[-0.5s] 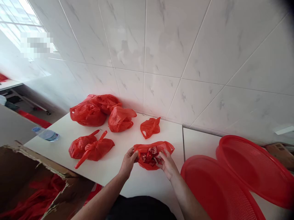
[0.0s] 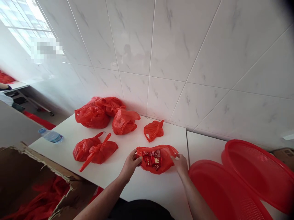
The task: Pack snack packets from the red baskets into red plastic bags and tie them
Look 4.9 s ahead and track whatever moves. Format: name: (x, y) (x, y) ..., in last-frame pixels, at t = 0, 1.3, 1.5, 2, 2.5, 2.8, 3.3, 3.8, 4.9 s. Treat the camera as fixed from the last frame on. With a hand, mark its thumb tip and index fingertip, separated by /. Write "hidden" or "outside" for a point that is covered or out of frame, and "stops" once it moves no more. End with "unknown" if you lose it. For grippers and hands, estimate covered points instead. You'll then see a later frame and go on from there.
red plastic bag of snack packets: (155, 159) (151, 145) (151, 145) (152, 145) (152, 147) (152, 149) (153, 153) (118, 159) (105, 153)
knotted red plastic bag with long handles: (103, 152) (103, 152) (103, 152) (103, 152) (103, 152) (103, 152) (103, 152) (103, 152) (96, 151)
left hand: (143, 156)/(143, 149) (150, 139)/(153, 135) (148, 135)/(149, 137) (148, 134)/(148, 135) (140, 141)/(141, 142) (135, 146)/(137, 147) (147, 152)/(153, 148) (107, 159)/(113, 151) (94, 149)/(92, 143)
right hand: (172, 155)/(175, 154) (151, 128)/(154, 137) (152, 130)/(150, 135) (154, 136)/(153, 133) (165, 140)/(163, 139) (167, 146)/(166, 144) (165, 163)/(167, 160) (159, 173)/(159, 171) (162, 179)/(162, 178)

